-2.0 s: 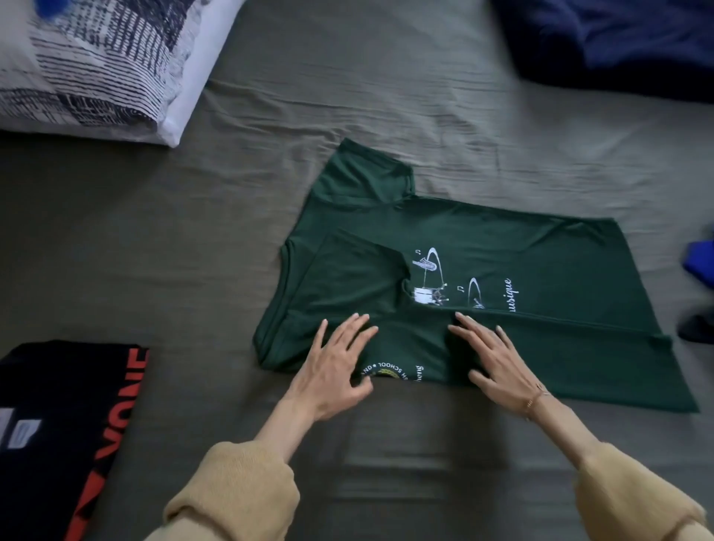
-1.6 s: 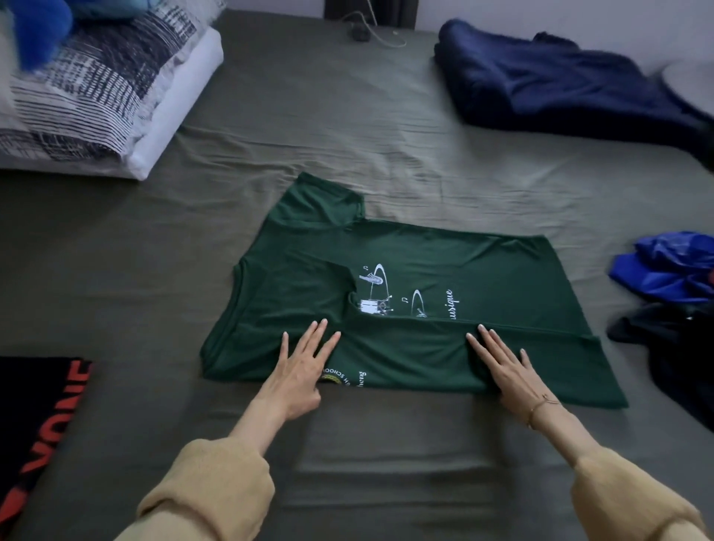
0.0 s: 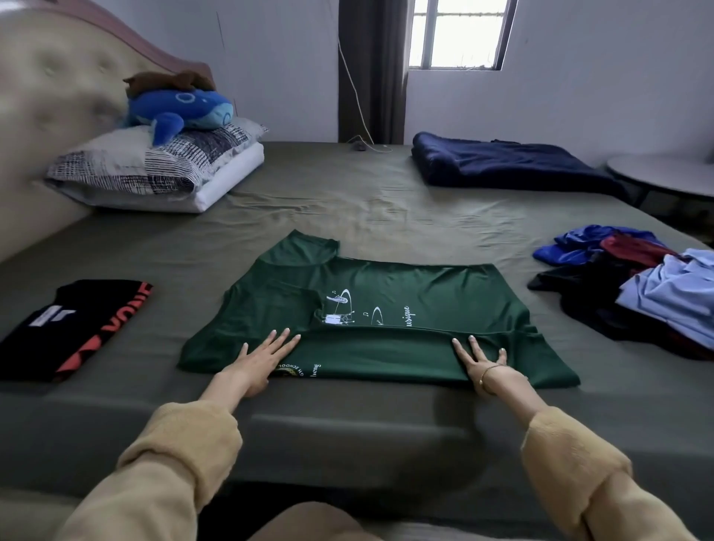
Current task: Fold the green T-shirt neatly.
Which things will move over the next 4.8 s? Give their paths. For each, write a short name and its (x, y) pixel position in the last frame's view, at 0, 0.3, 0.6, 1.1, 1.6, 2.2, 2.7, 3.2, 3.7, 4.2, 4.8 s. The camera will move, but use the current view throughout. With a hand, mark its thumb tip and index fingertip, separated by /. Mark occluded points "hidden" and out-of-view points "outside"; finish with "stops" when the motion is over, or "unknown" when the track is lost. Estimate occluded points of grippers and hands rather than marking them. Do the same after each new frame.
green T-shirt: hidden hidden (372, 324) (361, 321) (368, 326) (382, 327) (379, 326) (361, 312) (364, 317) (368, 317) (377, 328)

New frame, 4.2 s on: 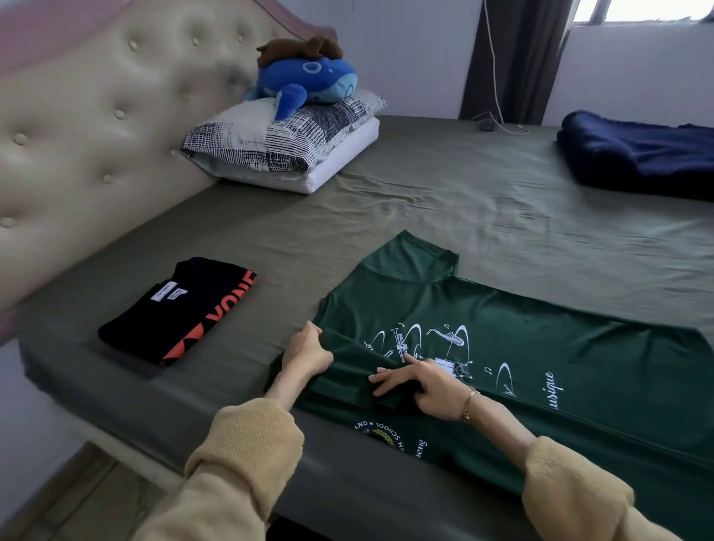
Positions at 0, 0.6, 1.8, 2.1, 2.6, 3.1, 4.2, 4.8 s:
green T-shirt: (496, 374) (499, 380) (502, 406) (502, 408) (509, 413) (502, 410) (452, 391) (460, 390)
left hand: (320, 355)/(319, 333) (442, 315)/(447, 297) (416, 317)/(427, 309) (405, 336)/(421, 327) (443, 370)/(451, 351) (477, 376)/(487, 354) (315, 348)/(327, 342) (322, 338)/(329, 340)
right hand: (428, 392)/(376, 388) (567, 346)/(541, 331) (699, 388)/(673, 378) outside/(698, 414) (697, 429)/(673, 403) (685, 418)/(709, 396) (391, 316)/(404, 300) (346, 376)/(341, 356)

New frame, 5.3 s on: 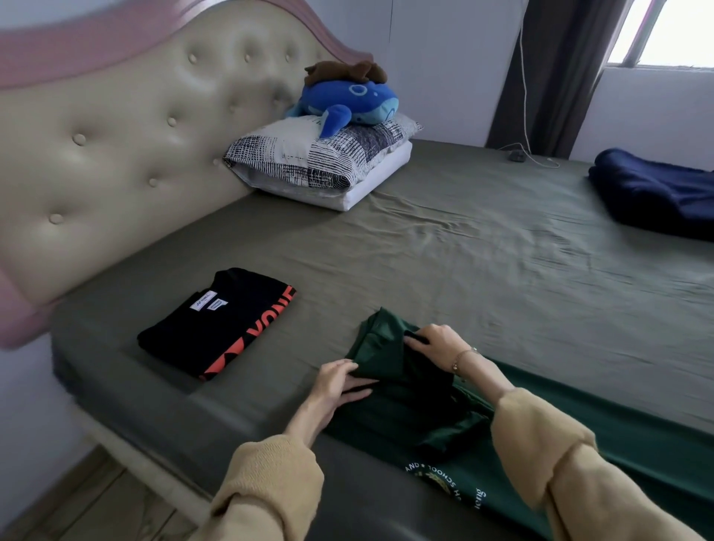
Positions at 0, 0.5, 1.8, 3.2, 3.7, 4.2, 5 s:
green T-shirt: (485, 429) (485, 434) (520, 449) (467, 414) (448, 408) (439, 415) (510, 441)
left hand: (355, 361)/(366, 362) (360, 358)/(365, 364) (621, 444)/(620, 429) (366, 335)/(378, 322) (365, 337)/(364, 343) (424, 373)/(419, 342) (499, 417)/(499, 378)
right hand: (402, 336)/(420, 352) (405, 342)/(432, 342) outside (398, 350)/(403, 345) (371, 350)/(365, 348) (505, 394)/(524, 384) (631, 429)/(648, 438)

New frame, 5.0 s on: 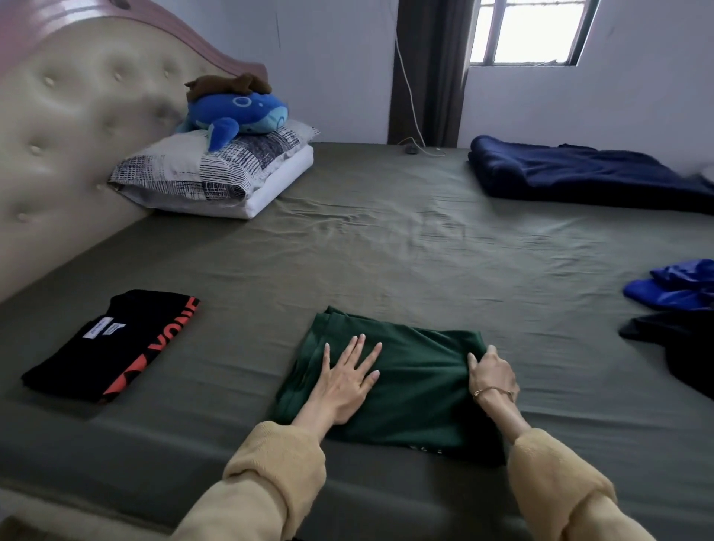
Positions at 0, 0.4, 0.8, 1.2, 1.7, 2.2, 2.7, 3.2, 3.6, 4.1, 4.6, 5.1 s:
green T-shirt: (396, 385) (485, 399) (444, 389) (415, 387) (419, 383) (421, 376) (455, 289) (452, 408) (450, 404) (445, 397) (447, 395) (442, 403)
left hand: (381, 367)/(381, 336) (456, 378)/(450, 349) (391, 361)/(392, 348) (366, 355)/(372, 361) (380, 351)/(372, 365) (394, 333)/(400, 344) (393, 301)/(405, 282) (382, 402)/(408, 399) (435, 375)/(385, 371) (404, 332)/(393, 340) (396, 321)/(385, 331) (416, 369)/(396, 360)
right hand: (480, 352)/(494, 356) (569, 372)/(585, 395) (462, 334)/(475, 340) (396, 337)/(405, 342) (458, 339)/(481, 344) (439, 320)/(439, 321) (478, 317)/(475, 287) (498, 436)/(471, 430) (470, 388)/(485, 382) (459, 363)/(479, 376) (459, 361)/(479, 379) (444, 361)/(435, 369)

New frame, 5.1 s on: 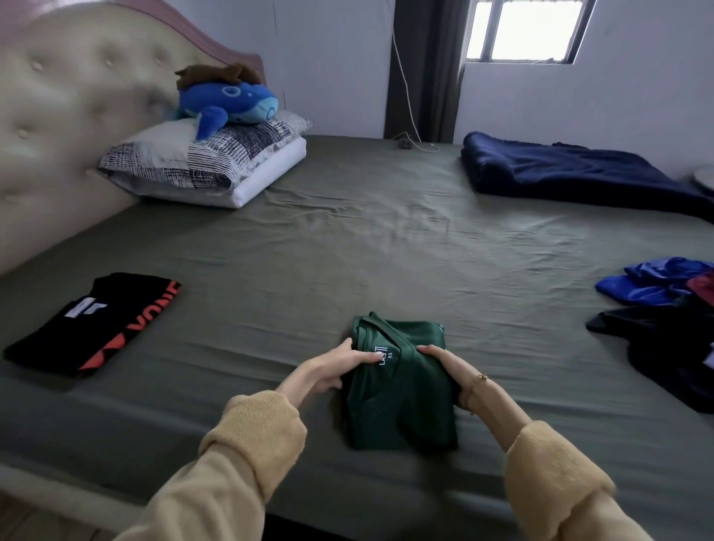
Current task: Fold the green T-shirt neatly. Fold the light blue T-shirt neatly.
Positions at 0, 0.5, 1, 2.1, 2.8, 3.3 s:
green T-shirt: (402, 385) (227, 352) (65, 306) (78, 305) (150, 288) hidden
left hand: (382, 353)/(366, 345) (221, 319)/(230, 308) (68, 290)/(79, 270) (80, 278)/(77, 274) (427, 282)/(419, 273) (633, 329)/(631, 324)
right hand: (410, 347)/(403, 354) (267, 315)/(251, 327) (116, 288)/(123, 284) (180, 287)/(187, 291) (475, 294)/(473, 293) outside

